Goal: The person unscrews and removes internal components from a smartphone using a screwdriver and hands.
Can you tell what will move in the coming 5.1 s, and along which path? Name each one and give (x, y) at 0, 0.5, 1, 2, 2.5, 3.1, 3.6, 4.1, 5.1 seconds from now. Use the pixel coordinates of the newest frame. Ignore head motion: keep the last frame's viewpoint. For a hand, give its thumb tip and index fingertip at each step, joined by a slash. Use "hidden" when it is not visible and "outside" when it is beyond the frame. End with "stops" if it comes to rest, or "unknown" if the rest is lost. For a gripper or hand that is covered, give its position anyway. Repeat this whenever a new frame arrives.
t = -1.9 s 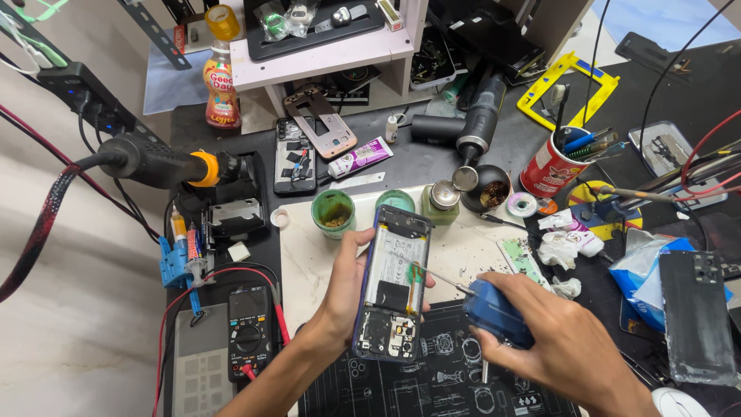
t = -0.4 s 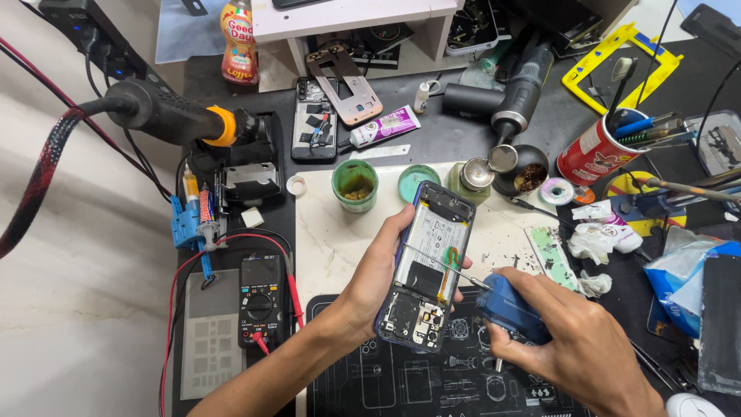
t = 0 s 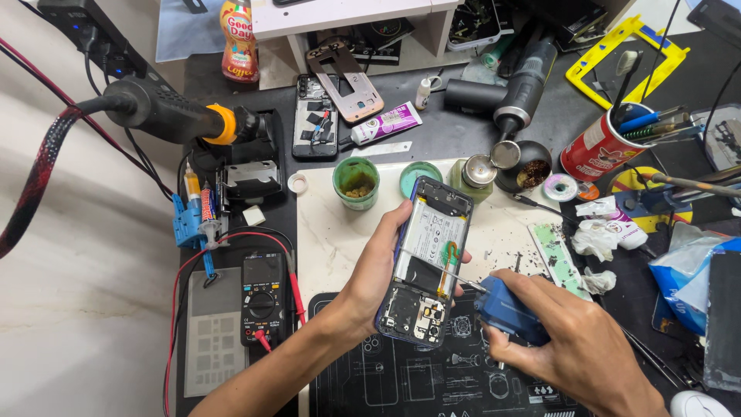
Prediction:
blue electric screwdriver tool with long metal shaft: (505, 308) (504, 311) (503, 310) (514, 302) (517, 297) (522, 289) (521, 290) (515, 299) (499, 320)
left hand: (405, 204)/(459, 224) (406, 202)/(461, 221) (405, 201)/(459, 221) (408, 202)/(465, 227) (410, 202)/(467, 228) (412, 206)/(468, 234) (414, 208)/(467, 234) (413, 204)/(465, 231) (394, 195)/(449, 213)
right hand: (490, 335)/(496, 274) (491, 338)/(498, 276) (493, 339)/(500, 276) (493, 328)/(502, 267) (496, 320)/(509, 260) (500, 311)/(519, 254) (498, 314)/(518, 255) (496, 323)/(508, 263) (485, 351)/(491, 283)

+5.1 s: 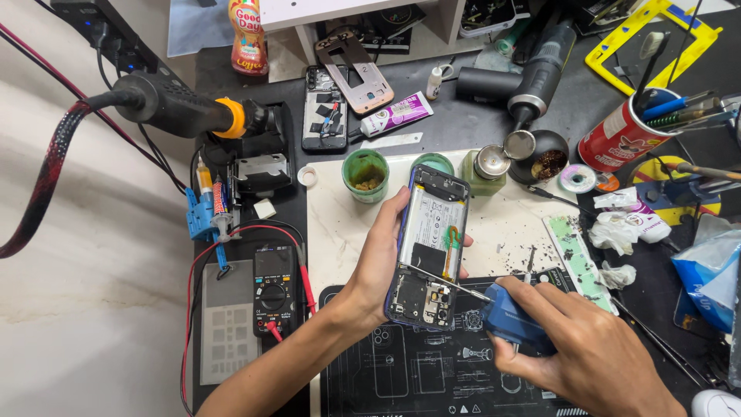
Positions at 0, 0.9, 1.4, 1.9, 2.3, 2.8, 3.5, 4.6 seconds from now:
opened blue smartphone with exposed battery: (428, 248) (425, 243) (424, 241) (399, 226) (392, 230) (389, 229) (404, 236) (411, 243)
blue electric screwdriver tool with long metal shaft: (512, 316) (509, 319) (509, 322) (502, 332) (497, 335) (497, 334) (502, 330) (504, 329)
left hand: (404, 189)/(460, 207) (398, 186)/(455, 201) (395, 185)/(455, 200) (342, 196)/(418, 184) (330, 211)/(406, 189) (327, 208)/(410, 190) (347, 207)/(423, 196) (360, 214)/(430, 200)
right hand: (498, 347)/(504, 278) (493, 350)/(503, 281) (493, 353)/(502, 283) (489, 363)/(496, 291) (488, 364)/(491, 292) (488, 364)/(491, 292) (488, 361)/(496, 291) (489, 355)/(499, 289)

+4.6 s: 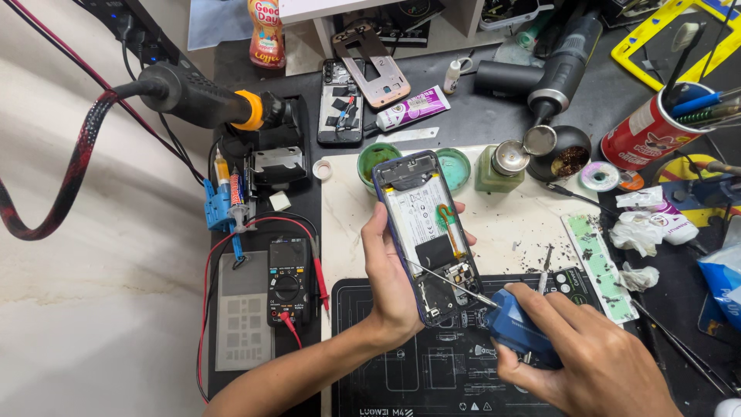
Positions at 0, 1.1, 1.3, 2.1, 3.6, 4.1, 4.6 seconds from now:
opened blue smartphone with exposed battery: (425, 236) (432, 236) (430, 232) (431, 231) (422, 222) (419, 220) (417, 218)
blue electric screwdriver tool with long metal shaft: (518, 327) (535, 324) (532, 330) (525, 335) (525, 344) stops
left hand: (374, 206)/(445, 194) (374, 190)/(457, 191) (377, 182)/(452, 184) (384, 184)/(453, 185) (376, 177)/(442, 178) (373, 173)/(439, 174) (372, 171)/(436, 173)
right hand: (502, 352)/(514, 285) (513, 346)/(529, 285) (515, 355)/(525, 292) (514, 360)/(524, 297) (515, 370)/(522, 306) stops

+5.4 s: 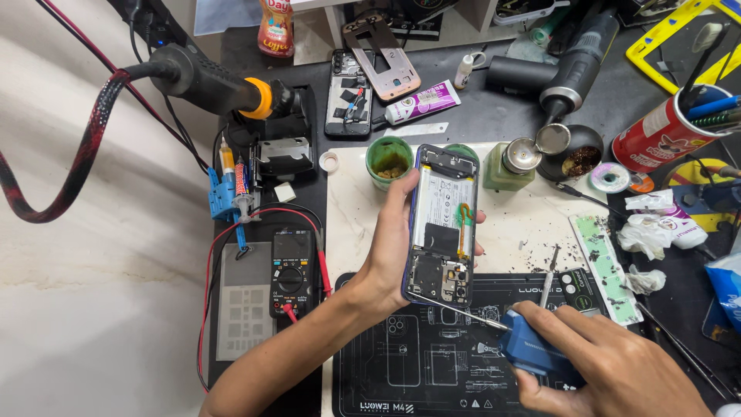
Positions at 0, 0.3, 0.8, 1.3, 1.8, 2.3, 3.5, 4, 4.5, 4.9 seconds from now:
blue electric screwdriver tool with long metal shaft: (533, 347) (531, 346) (531, 345) (527, 341) (524, 342) (525, 340) (531, 327) (527, 335) stops
left hand: (411, 168)/(472, 183) (409, 171)/(468, 183) (403, 167)/(463, 182) (395, 165)/(459, 179) (395, 165)/(457, 179) (395, 167)/(458, 180) (412, 176)/(473, 191) (401, 169)/(464, 184) stops
right hand: (527, 377)/(529, 305) (522, 377)/(527, 306) (521, 375)/(526, 305) (517, 372)/(520, 300) (513, 374)/(517, 300) (513, 371)/(520, 299) (512, 352)/(527, 287) (512, 362)/(522, 295) (514, 362)/(522, 295) (518, 358)/(523, 292)

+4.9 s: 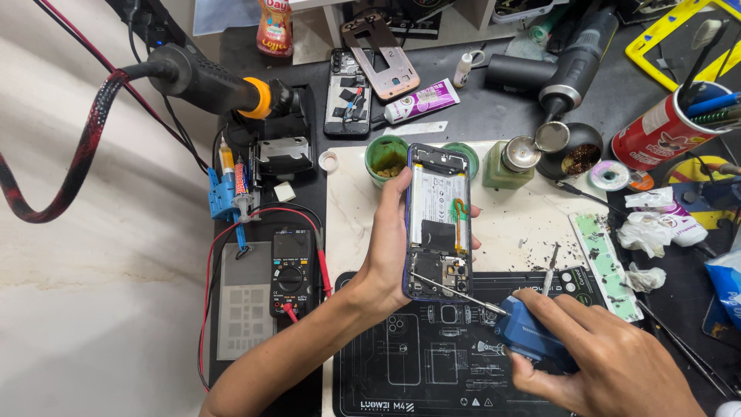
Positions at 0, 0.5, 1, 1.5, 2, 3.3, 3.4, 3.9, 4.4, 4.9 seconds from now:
opened blue smartphone with exposed battery: (440, 222) (439, 222) (440, 222) (439, 222) (439, 221) (437, 221) (437, 220) (428, 212) (381, 192) (368, 198)
left hand: (404, 169)/(464, 184) (405, 168)/(465, 184) (405, 170)/(464, 185) (403, 167)/(464, 183) (404, 168)/(465, 183) (402, 168)/(463, 183) (401, 166)/(462, 182) (388, 162)/(450, 170) (318, 179)/(382, 139) (300, 199)/(360, 146)
right hand: (518, 357)/(522, 291) (517, 358)/(524, 290) (519, 360)/(522, 292) (518, 362)/(522, 293) (518, 366)/(523, 296) (514, 370)/(522, 296) (515, 371)/(521, 296) (513, 369)/(522, 299) (512, 369)/(517, 299) (511, 370)/(514, 306)

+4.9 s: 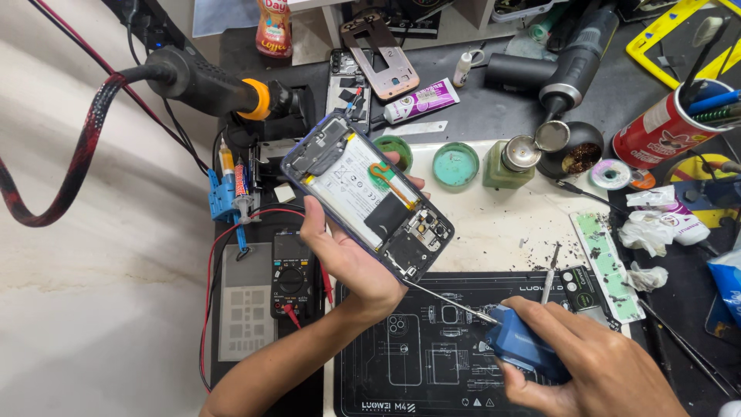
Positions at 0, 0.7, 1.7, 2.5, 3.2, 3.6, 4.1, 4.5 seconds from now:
opened blue smartphone with exposed battery: (368, 198) (371, 202) (386, 211) (386, 211) (432, 226) (460, 236) (467, 237) (430, 211)
blue electric screwdriver tool with long metal shaft: (519, 341) (517, 340) (516, 337) (514, 340) (533, 334) (506, 334) (507, 314) (572, 257)
left hand: (301, 200)/(361, 147) (305, 207)/(364, 151) (318, 217)/(380, 156) (314, 217)/(383, 158) (381, 209)/(444, 185) (436, 235)/(437, 199) (442, 244)/(427, 196) (385, 191)/(443, 174)
right hand: (512, 371)/(515, 306) (506, 370)/(508, 303) (502, 365)/(508, 297) (501, 370)/(501, 306) (491, 359)/(518, 291) (495, 343)/(505, 296) (480, 329)/(499, 282) (532, 269)/(560, 239)

